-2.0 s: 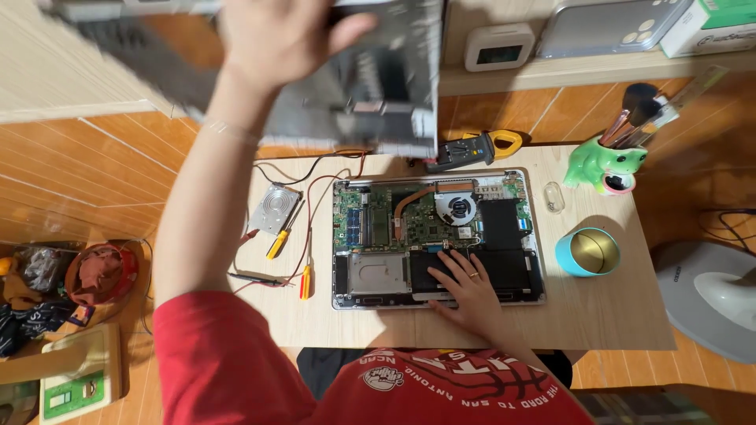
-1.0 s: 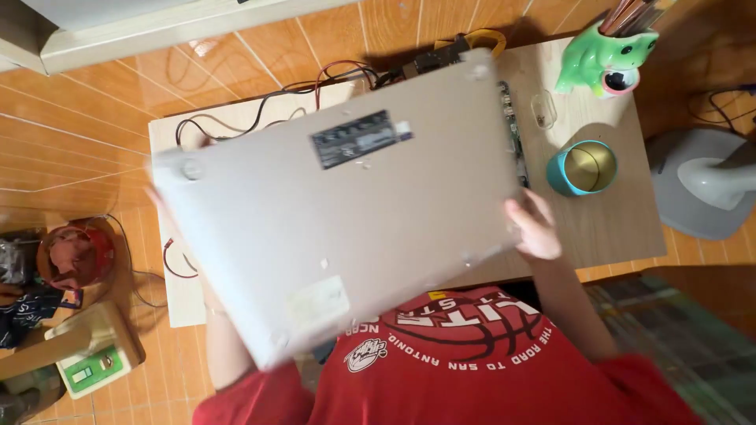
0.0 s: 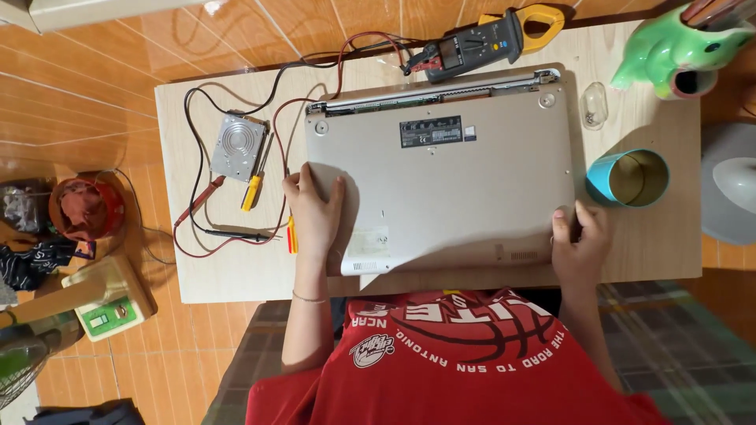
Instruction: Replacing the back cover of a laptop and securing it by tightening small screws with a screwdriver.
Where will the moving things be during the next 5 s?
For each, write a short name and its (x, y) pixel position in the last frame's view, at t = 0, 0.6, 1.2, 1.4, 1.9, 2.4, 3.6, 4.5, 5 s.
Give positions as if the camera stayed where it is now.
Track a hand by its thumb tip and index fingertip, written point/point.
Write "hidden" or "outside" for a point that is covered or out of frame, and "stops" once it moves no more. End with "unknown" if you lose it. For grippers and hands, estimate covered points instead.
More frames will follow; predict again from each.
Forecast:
silver laptop back cover: (439, 179) (439, 171) (437, 167) (437, 167) (437, 164) (439, 164) (442, 160) (434, 163) (433, 162)
left hand: (340, 182)/(305, 166) (343, 172)/(307, 158) (356, 203)/(326, 173) (357, 204)/(334, 174) (356, 202)/(330, 175) (349, 187)/(321, 160) (309, 82)/(305, 92) (304, 91)/(305, 95) (305, 85)/(306, 93)
right hand: (558, 214)/(572, 203) (552, 204)/(568, 191) (544, 201)/(568, 187) (542, 201)/(568, 186) (543, 201)/(566, 178) (518, 179)/(548, 145) (354, 107)/(352, 84) (346, 100)/(348, 86) (342, 105)/(352, 94)

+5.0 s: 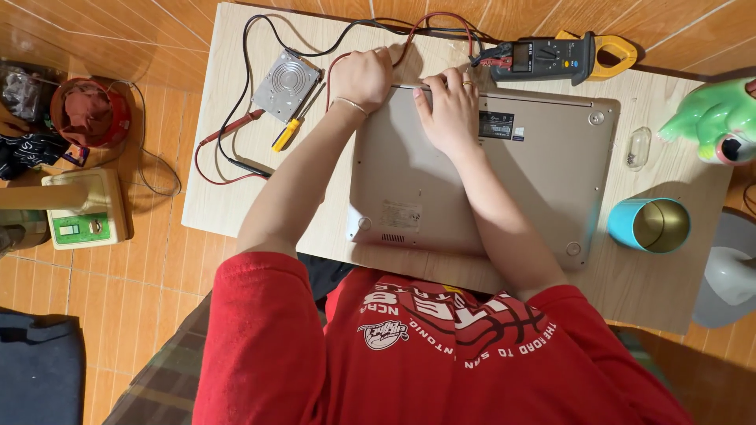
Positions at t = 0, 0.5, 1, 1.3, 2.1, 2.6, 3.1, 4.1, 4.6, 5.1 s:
silver laptop back cover: (482, 175) (486, 176) (491, 178) (492, 175) (487, 171) (487, 167) (479, 169) (493, 188) (486, 167) (469, 149)
silver laptop body: (482, 175) (482, 175) (482, 175) (482, 175) (482, 175) (482, 175) (482, 175) (487, 187) (484, 164) (465, 144)
left hand: (381, 59)/(378, 67) (363, 165)/(360, 143) (505, 180)/(513, 166) (628, 128)/(623, 127) (663, 91)/(658, 92) (666, 92)/(656, 97) (691, 97)/(647, 110) (366, 224)/(352, 206) (348, 156)/(352, 181) (337, 135)/(328, 161)
right hand: (416, 91)/(427, 83) (426, 103)/(438, 84) (588, 187)/(605, 173) (580, 205)/(602, 190) (581, 206)/(626, 189) (581, 205)/(624, 189) (610, 167)/(626, 171) (545, 250)/(585, 228) (523, 258)/(559, 236) (514, 256)/(546, 232)

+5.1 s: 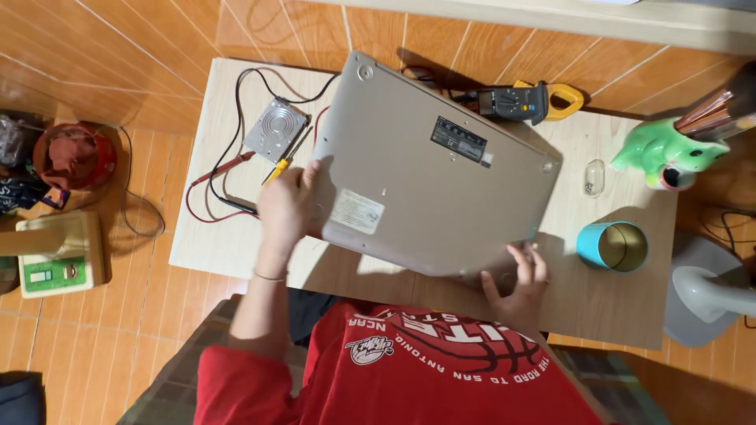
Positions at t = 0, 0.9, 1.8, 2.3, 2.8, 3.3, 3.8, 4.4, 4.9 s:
silver laptop back cover: (435, 171) (544, 183) (607, 151) (628, 161) (600, 164) (620, 168) (585, 172) (616, 140) (471, 183)
silver laptop body: (435, 171) (536, 179) (593, 148) (609, 158) (586, 162) (601, 164) (576, 166) (608, 135) (470, 172)
left hand: (315, 160)/(308, 185) (545, 124)/(445, 74) (650, 64)/(672, 6) (725, 107)/(693, 74) outside/(734, 123) outside/(518, 10) outside/(426, 29) (502, 149)/(430, 91) (549, 219)/(491, 170)
right hand: (486, 271)/(512, 246) (718, 134)/(728, 75) outside outside outside outside outside (648, 225)/(675, 192) (542, 231)/(631, 216)

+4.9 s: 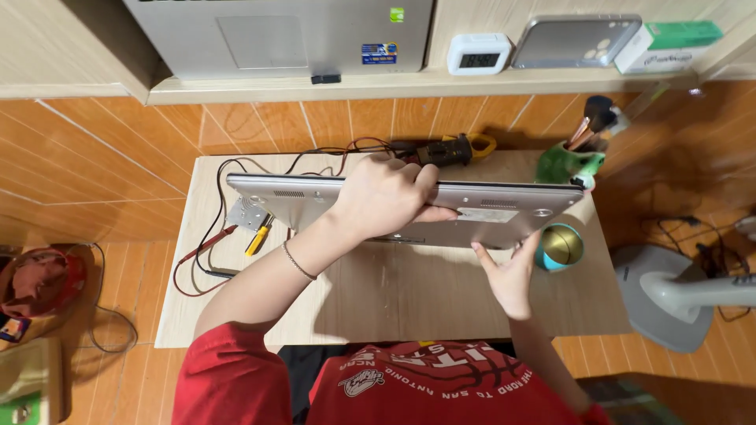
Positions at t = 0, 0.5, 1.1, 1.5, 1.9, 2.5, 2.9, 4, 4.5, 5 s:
silver laptop back cover: (408, 213) (393, 218) (395, 222) (406, 221) (401, 216) (389, 216) (398, 213) (357, 194) (366, 188) (413, 203)
silver laptop body: (408, 207) (394, 213) (395, 216) (406, 216) (401, 211) (388, 211) (397, 208) (357, 189) (366, 182) (413, 203)
left hand: (455, 217)/(408, 192) (464, 226)/(434, 206) (493, 222)/(482, 206) (442, 221)/(422, 209) (363, 211)/(344, 188) (326, 202)/(311, 179) (265, 167)/(276, 176) (532, 218)/(475, 183) (507, 220)/(514, 186) (446, 123)/(410, 134)
right hand: (479, 243)/(536, 216) (520, 228)/(531, 198) (541, 229)/(538, 208) (540, 229)/(537, 209) (540, 224)/(541, 205) (395, 207)/(403, 188) (394, 205)/(408, 180) (465, 228)/(484, 199) (490, 226)/(493, 217) (507, 234)/(506, 203)

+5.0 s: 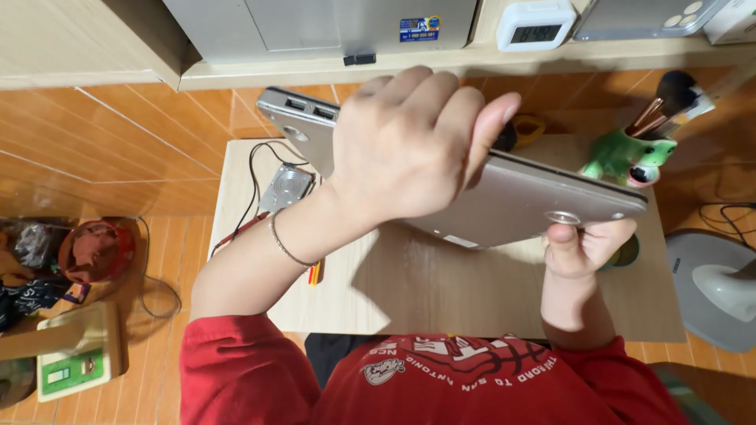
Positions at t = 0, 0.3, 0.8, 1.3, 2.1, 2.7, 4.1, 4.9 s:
silver laptop back cover: hidden (401, 212) (418, 223) (419, 214) (445, 223) (462, 228) (460, 234) (460, 234)
silver laptop body: hidden (401, 212) (418, 223) (419, 214) (445, 223) (462, 228) (460, 234) (460, 234)
grey and yellow clamp meter with leads: (514, 132) (514, 132) (514, 132) (514, 132) (514, 132) (514, 132) (532, 92) (499, 152)
left hand: (503, 108)/(459, 120) (450, 90)/(413, 112) (274, 51)/(313, 94) (280, 151)/(310, 145) (455, 136)/(426, 163) (464, 167)/(442, 186) (463, 142)/(452, 109) (443, 167)/(440, 152)
right hand: (559, 230)/(556, 193) (553, 231)/(549, 200) (556, 239)/(551, 200) (549, 272)/(559, 223) (540, 295)/(522, 298) (534, 309)/(514, 322) (500, 162)/(485, 166) (499, 171)/(460, 165)

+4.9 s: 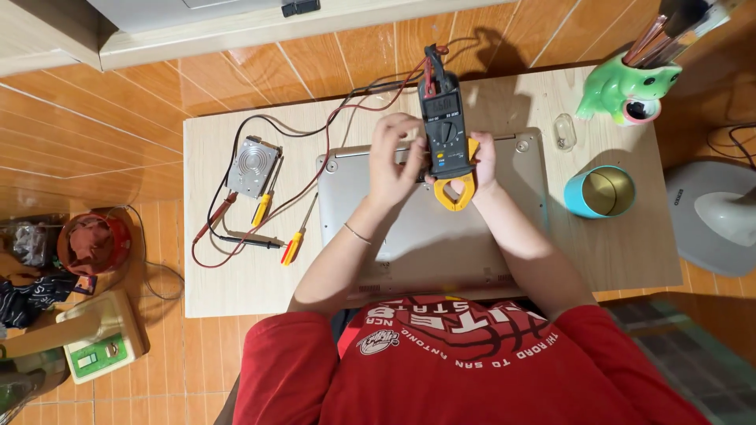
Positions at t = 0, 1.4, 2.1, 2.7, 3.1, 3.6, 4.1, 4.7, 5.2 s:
grey and yellow clamp meter with leads: (446, 133) (434, 146) (436, 125) (482, 113) (462, 120) (458, 123) (511, 103) (462, 102) (467, 95)
left hand: (411, 133)/(406, 116) (430, 153)/(426, 146) (395, 129)/(393, 103) (458, 182)/(460, 147) (451, 162)/(446, 129) (454, 159)/(444, 142) (449, 185)/(449, 124) (390, 117)/(390, 106) (433, 127)/(428, 73)
right hand: (477, 129)/(434, 126) (467, 138)/(427, 141) (488, 150)/(446, 111) (507, 117)/(471, 97) (491, 117)/(447, 110) (486, 120)/(449, 113) (539, 99)/(494, 84) (481, 102)/(464, 99) (460, 108)/(456, 102)

